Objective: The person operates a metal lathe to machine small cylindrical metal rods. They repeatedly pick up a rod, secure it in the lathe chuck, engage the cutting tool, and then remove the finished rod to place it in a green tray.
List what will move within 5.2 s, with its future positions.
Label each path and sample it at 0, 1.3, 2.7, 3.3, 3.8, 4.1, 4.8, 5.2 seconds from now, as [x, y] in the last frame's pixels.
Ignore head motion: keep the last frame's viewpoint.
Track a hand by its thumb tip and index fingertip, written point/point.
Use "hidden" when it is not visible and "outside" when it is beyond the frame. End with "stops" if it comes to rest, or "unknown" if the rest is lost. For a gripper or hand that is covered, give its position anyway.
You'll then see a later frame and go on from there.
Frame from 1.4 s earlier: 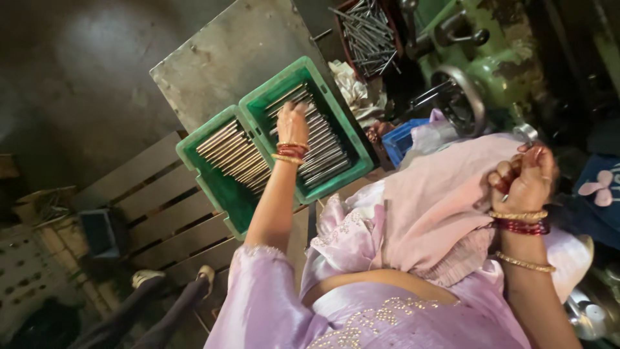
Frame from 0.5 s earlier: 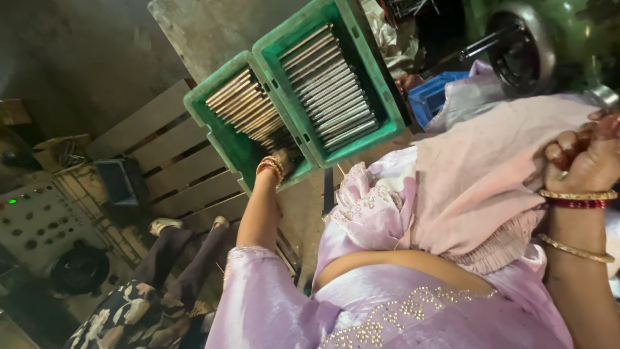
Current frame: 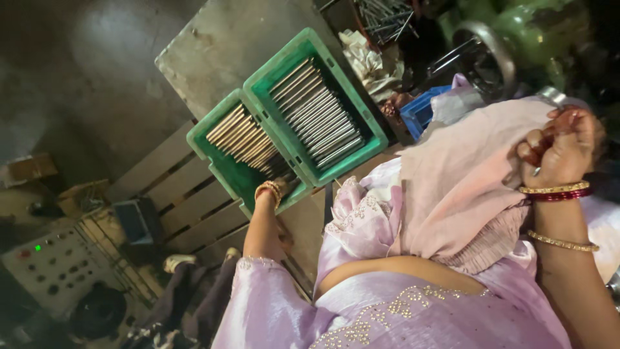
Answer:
metal lathe dog clamp: [552, 96] [555, 48] hidden hidden outside outside outside outside
small hex key: [537, 172] [548, 66] outside outside hidden hidden hidden hidden
steel rod: hidden [496, 120] hidden hidden hidden outside outside outside
left hand: [283, 188]/[275, 194] [544, 65]/[557, 33] [537, 62]/[517, 53] outside outside outside outside outside
right hand: [567, 113]/[560, 123] [572, 68]/[550, 76] outside outside outside outside outside outside

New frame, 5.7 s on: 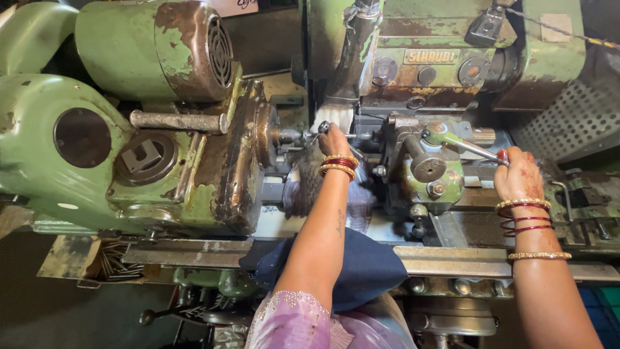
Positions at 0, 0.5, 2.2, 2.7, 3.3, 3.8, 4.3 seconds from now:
metal lathe dog clamp: [324, 127] [325, 127] [304, 135] [304, 135] hidden hidden hidden
metal lathe dog clamp: [305, 136] [305, 136] hidden hidden outside outside outside
small hex key: hidden hidden hidden hidden [217, 342] outside hidden
steel rod: [351, 148] [352, 149] [329, 136] [329, 136] hidden hidden hidden
steel rod: [344, 136] [341, 135] hidden hidden hidden outside hidden
left hand: [331, 125]/[332, 131] [331, 123]/[333, 129] [346, 133]/[341, 136] [341, 155]/[322, 138] outside outside outside

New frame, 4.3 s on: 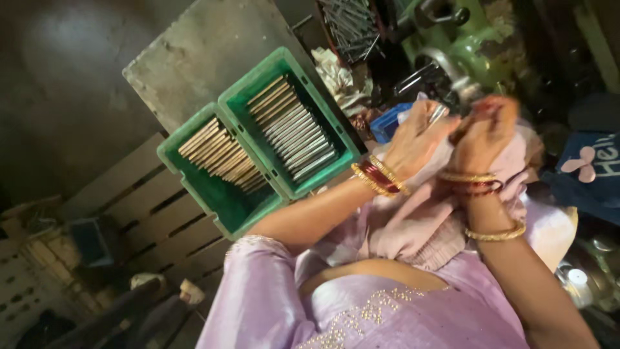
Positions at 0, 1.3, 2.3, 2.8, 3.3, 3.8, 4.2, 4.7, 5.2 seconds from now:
metal lathe dog clamp: [439, 113] [487, 104] [491, 80] [470, 105] [451, 127] [433, 148] [364, 64] [469, 92] outside
small hex key: hidden hidden [500, 103] [508, 136] [516, 168] [592, 229] outside outside outside
steel rod: hidden hidden [447, 139] hidden hidden hidden hidden hidden outside
left hand: [442, 132]/[437, 114] [268, 187]/[267, 188] [512, 106]/[529, 71] [537, 155]/[544, 142] [548, 188]/[524, 177] [493, 166]/[468, 156] [410, 61]/[378, 73] [545, 99]/[516, 94] outside
right hand: [498, 98]/[489, 104] [506, 116]/[500, 125] [514, 104]/[495, 116] [525, 131]/[505, 149] [536, 160]/[508, 167] [541, 178]/[534, 178] outside outside outside

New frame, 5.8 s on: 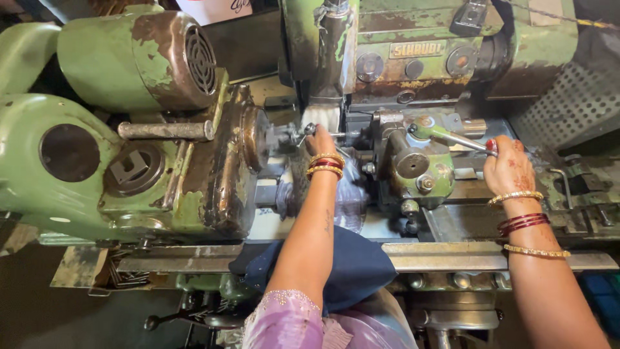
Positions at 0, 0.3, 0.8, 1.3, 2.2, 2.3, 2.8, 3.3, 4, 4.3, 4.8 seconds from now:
metal lathe dog clamp: [294, 135] [294, 135] [294, 135] [294, 135] hidden hidden hidden hidden [127, 321] outside outside
metal lathe dog clamp: [310, 129] [314, 127] [314, 127] [313, 127] [304, 138] [298, 141] [295, 138] [295, 138] hidden hidden hidden
steel rod: [335, 135] [335, 135] [335, 135] [335, 135] [322, 153] [318, 157] hidden hidden hidden hidden outside
steel rod: [339, 152] [341, 146] [340, 145] [340, 147] [326, 145] [320, 146] [318, 137] stops
left hand: [317, 123]/[319, 131] [321, 122]/[321, 129] [320, 122]/[320, 129] [320, 122]/[322, 128] [307, 123]/[310, 134] [302, 126]/[308, 139] [298, 123]/[304, 123] [344, 155]/[336, 151] [134, 307]/[130, 310] outside outside
right hand: [493, 155]/[492, 145] [496, 153]/[494, 144] [496, 154]/[494, 144] [497, 153]/[495, 146] [497, 150]/[496, 143] [498, 146]/[498, 139] [485, 173]/[487, 163] [598, 259]/[610, 244] [370, 314]/[356, 305] [223, 348]/outside outside

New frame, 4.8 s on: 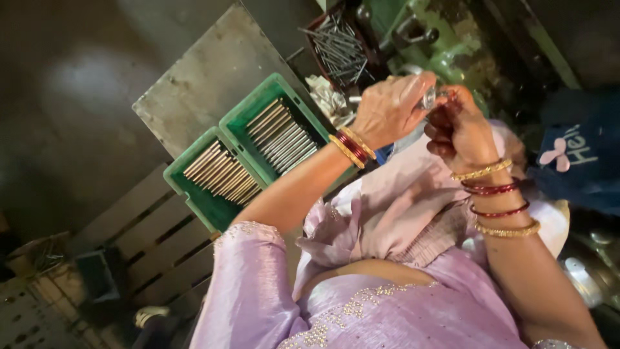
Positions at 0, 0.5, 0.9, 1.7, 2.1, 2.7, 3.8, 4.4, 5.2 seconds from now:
metal lathe dog clamp: [430, 96] [419, 101] [466, 107] [466, 107] [466, 107] [473, 95] hidden [356, 84] [565, 144]
small hex key: [442, 94] hidden hidden hidden hidden hidden hidden [618, 259] hidden
steel rod: [373, 99] [394, 101] [291, 146] hidden hidden hidden hidden hidden hidden
steel rod: hidden hidden hidden hidden [197, 167] [440, 150] [486, 146] hidden hidden
left hand: [432, 105]/[432, 78] [431, 112]/[413, 93] [299, 150]/[302, 144] [266, 195]/[264, 199] [207, 159]/[199, 150] [488, 114]/[499, 86] [511, 232]/[485, 210] [400, 80]/[373, 92] outside
right hand: [447, 100]/[444, 105] [449, 106]/[444, 110] [488, 119]/[485, 121] [475, 129]/[475, 133] [472, 123]/[471, 129] [488, 116]/[474, 128] [446, 177]/[428, 175] [609, 255]/[604, 250] outside

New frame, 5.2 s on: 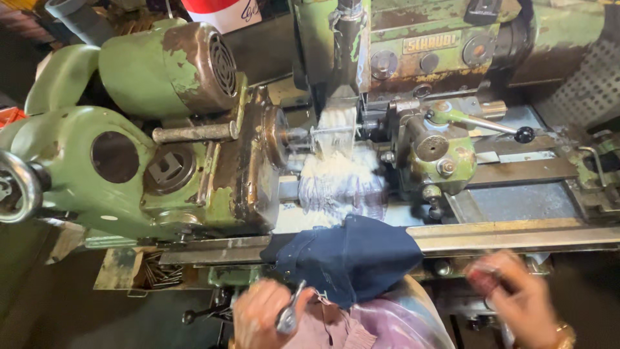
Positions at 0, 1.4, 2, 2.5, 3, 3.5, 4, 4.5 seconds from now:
tailstock lever with black knob: [486, 124] [483, 125] [482, 124] [482, 123] [481, 124] [485, 122] [476, 132] [489, 128]
metal lathe dog clamp: [287, 319] [328, 125] [329, 125] [329, 125] [335, 123] [321, 136] [316, 134] [315, 135]
steel rod: [335, 129] [335, 129] [335, 129] [335, 129] [350, 127] [350, 149] hidden hidden
steel rod: hidden [361, 140] [361, 142] [361, 141] [364, 143] [348, 142] [342, 132] [340, 132]
left hand: [309, 292]/[283, 308] [335, 119]/[341, 124] [334, 119]/[341, 123] [335, 120]/[341, 123] [341, 114]/[344, 124] [322, 123]/[326, 133] [320, 122]/[332, 127] [356, 142]/[345, 142]
right hand: [481, 283]/[475, 270] [520, 134]/[516, 125] [520, 134]/[516, 126] [520, 133]/[517, 124] [520, 136]/[512, 134] [525, 134]/[524, 125] [509, 158]/[515, 150] outside

